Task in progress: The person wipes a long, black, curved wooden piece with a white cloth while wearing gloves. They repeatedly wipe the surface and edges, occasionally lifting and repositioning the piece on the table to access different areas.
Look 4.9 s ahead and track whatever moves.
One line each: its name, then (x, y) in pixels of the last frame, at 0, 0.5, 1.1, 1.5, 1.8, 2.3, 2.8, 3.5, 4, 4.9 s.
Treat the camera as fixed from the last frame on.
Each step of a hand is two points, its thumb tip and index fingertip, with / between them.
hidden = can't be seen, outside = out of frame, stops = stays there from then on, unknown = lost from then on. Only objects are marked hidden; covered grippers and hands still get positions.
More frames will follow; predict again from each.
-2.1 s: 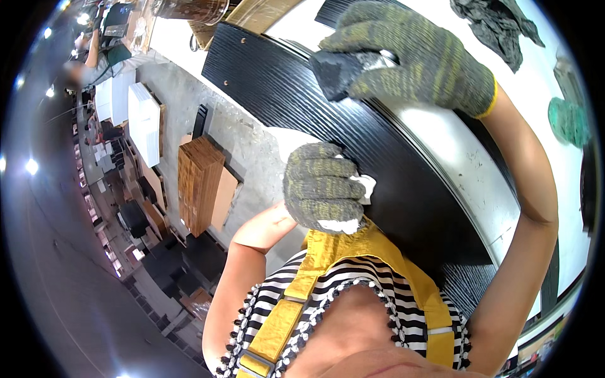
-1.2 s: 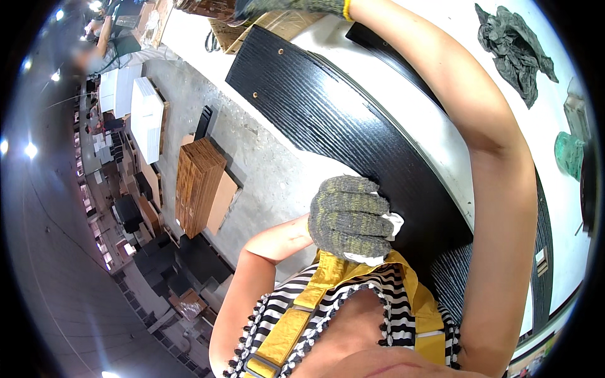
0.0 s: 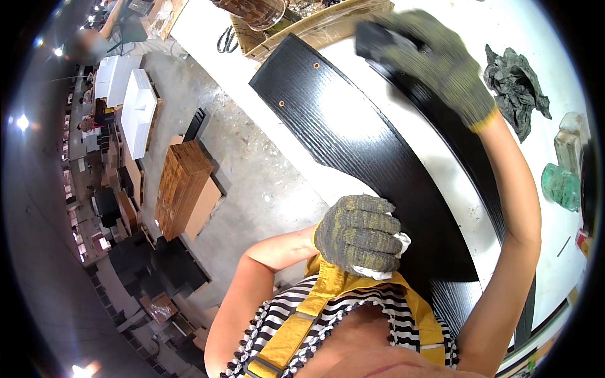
white cloth: (359, 208) (354, 232) (416, 229) (345, 105) (283, 68) (390, 144) (396, 167) (343, 99) (468, 260) (374, 99)
black wiping pad: (378, 41) (512, 284) (517, 278) (520, 270) (522, 268) (522, 266) (519, 269) (522, 261) (534, 260) (524, 255)
long black wooden plank: (430, 232) (442, 274) (452, 288) (448, 274) (447, 265) (448, 279) (447, 273) (448, 275) (457, 312) (449, 273)
left hand: (377, 264)/(394, 262) (359, 232)/(372, 187) (471, 235)/(492, 217) (387, 78)/(388, 55) (309, 18)/(306, 3) (399, 174)/(409, 108) (438, 216)/(474, 190) (382, 99)/(385, 51) (460, 307)/(490, 294) (422, 150)/(445, 114)
right hand: (386, 71)/(375, 27) (518, 296)/(528, 261) (522, 288)/(532, 255) (520, 282)/(533, 255) (521, 278)/(534, 255) (526, 276)/(535, 253) (525, 281)/(530, 251) (527, 274)/(536, 250) (541, 276)/(544, 246) (532, 268)/(536, 243)

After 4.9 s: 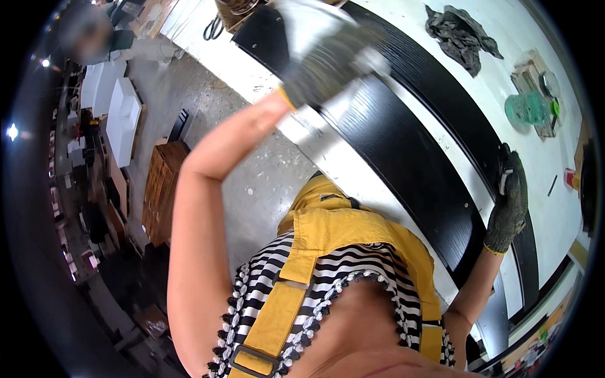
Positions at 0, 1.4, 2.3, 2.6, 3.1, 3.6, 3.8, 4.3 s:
white cloth: (323, 40) (300, 90) (279, 42) (385, 120) (276, 38) (420, 144) (432, 152) (254, 45)
black wiping pad: (505, 168) (501, 191) (498, 187) (499, 189) (496, 183) (498, 180) (501, 186) (503, 192)
long black wooden plank: (430, 194) (403, 199) (412, 155) (425, 195) (429, 178) (446, 226) (451, 230) (414, 173)
left hand: (369, 72)/(381, 43) (280, 94)/(269, 72) (299, 44)/(293, 18) (384, 147)/(402, 117) (284, 40)/(285, 21) (430, 193)/(450, 165) (419, 204)/(452, 178) (263, 44)/(258, 28)
right hand: (517, 175)/(513, 156) (520, 196)/(513, 178) (514, 194)/(507, 176) (515, 193)/(507, 177) (507, 194)/(503, 172) (509, 178)/(503, 163) (513, 185)/(506, 169) (515, 188)/(506, 171)

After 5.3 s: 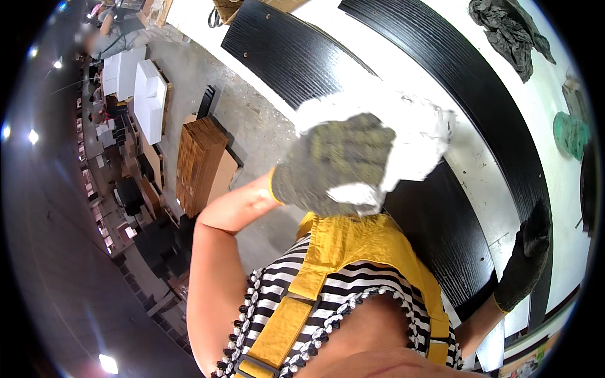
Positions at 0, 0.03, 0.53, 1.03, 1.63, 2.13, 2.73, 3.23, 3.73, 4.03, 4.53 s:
white cloth: (392, 137) (383, 128) (261, 51) (268, 134) (293, 134) (294, 133) (297, 131) (300, 132) (299, 129) (296, 129) (344, 176)
black wiping pad: (533, 232) (534, 231) (540, 186) (373, 33) (329, 10) (339, 15) outside outside (372, 37) (452, 116) (517, 241)
long black wooden plank: (437, 222) (437, 222) (412, 179) (394, 159) (400, 154) (398, 147) (388, 136) (393, 142) (414, 163) (421, 179) (435, 211)
left hand: (367, 180)/(389, 154) (364, 181)/(381, 151) (275, 83)/(263, 63) (280, 140)/(279, 101) (304, 142)/(299, 99) (304, 140)/(303, 101) (306, 138)/(308, 104) (311, 140)/(309, 99) (307, 128)/(304, 94) (302, 123)/(299, 88) (340, 195)/(351, 131)
right hand: (545, 236)/(540, 206) (546, 236)/(541, 207) (542, 208)/(550, 173) (389, 61)/(372, 6) (331, 26)/outside (352, 31)/outside outside outside (379, 57)/(371, 14) (458, 143)/(459, 88) (514, 270)/(529, 232)

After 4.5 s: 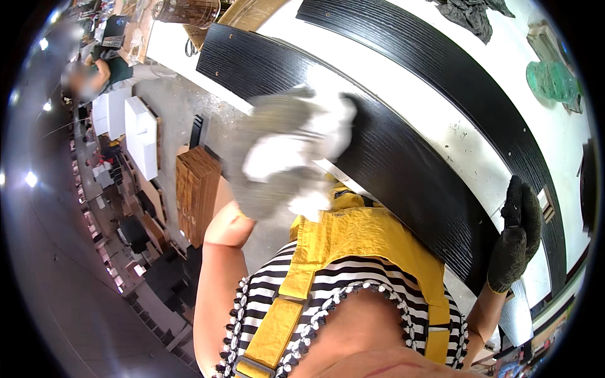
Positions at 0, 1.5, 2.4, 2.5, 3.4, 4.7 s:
white cloth: (302, 151) (239, 58) (220, 55) (214, 56) (231, 55) (369, 175)
black wiping pad: (513, 200) (509, 206) (511, 206) (511, 207) (515, 186) (484, 179)
long black wooden plank: (421, 189) (414, 188) (412, 181) (412, 180) (434, 212) (451, 219)
left hand: (300, 167)/(304, 112) (251, 62)/(250, 38) (230, 53)/(228, 36) (221, 47)/(219, 29) (238, 52)/(231, 34) (367, 183)/(377, 168)
right hand: (517, 230)/(525, 188) (526, 226)/(519, 188) (532, 225)/(521, 189) (532, 225)/(520, 189) (524, 204)/(525, 181) (473, 192)/(496, 165)

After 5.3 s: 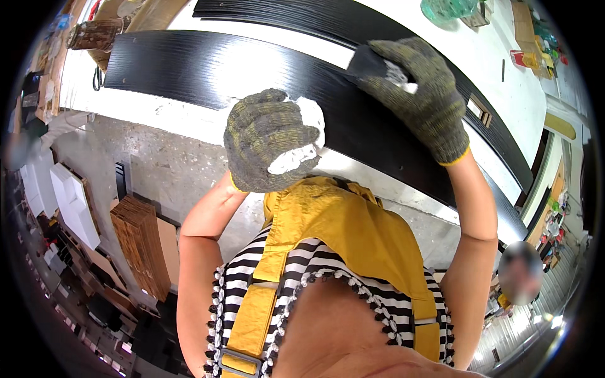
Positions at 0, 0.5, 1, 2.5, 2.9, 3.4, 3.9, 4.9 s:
white cloth: (302, 137) (282, 128) (380, 164) (325, 147) (336, 153) (354, 162) (355, 170) (322, 148)
black wiping pad: (372, 65) (402, 86) (430, 108) (466, 147) (486, 169) (425, 111) (331, 57) (485, 170)
long black wooden plank: (383, 132) (412, 150) (437, 167) (412, 164) (423, 173) (441, 176) (439, 178) (422, 170)
left hand: (280, 144)/(291, 112) (295, 136)/(293, 120) (374, 173)/(388, 151) (327, 141)/(324, 123) (342, 154)/(332, 136) (357, 163)/(357, 154) (363, 168)/(366, 158) (326, 151)/(319, 130)
right hand: (367, 81)/(380, 49) (397, 102)/(407, 67) (426, 118)/(439, 91) (463, 155)/(475, 132) (486, 180)/(496, 158) (429, 122)/(428, 95) (343, 68)/(340, 42) (482, 184)/(492, 160)

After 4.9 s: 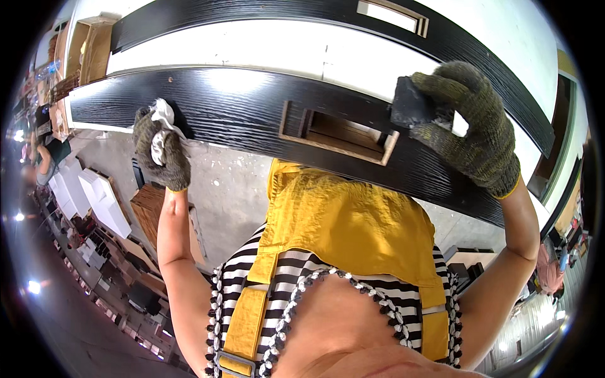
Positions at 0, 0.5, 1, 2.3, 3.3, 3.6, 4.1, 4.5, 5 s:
white cloth: (164, 129) (289, 154) (270, 149) (299, 147) (316, 137) (315, 144) (309, 139) (307, 134) (308, 140)
black wiping pad: (416, 104) (422, 106) (407, 100) (454, 117) (423, 92) (496, 137) (499, 142) (539, 194) (522, 185)
long black wooden plank: (331, 123) (328, 120) (324, 126) (344, 125) (369, 127) (390, 131) (395, 122) (399, 120) (352, 116)
left hand: (171, 130)/(156, 118) (294, 164)/(294, 138) (278, 156)/(277, 139) (304, 161)/(312, 146) (316, 151)/(328, 127) (317, 159)/(327, 140) (315, 151)/(323, 128) (309, 147)/(319, 123) (314, 157)/(321, 130)
right hand: (420, 131)/(422, 83) (422, 125)/(428, 88) (404, 117)/(407, 77) (452, 135)/(464, 102) (415, 105)/(431, 75) (488, 143)/(504, 128) (493, 150)/(512, 135) (536, 190)/(541, 190) (523, 192)/(536, 181)

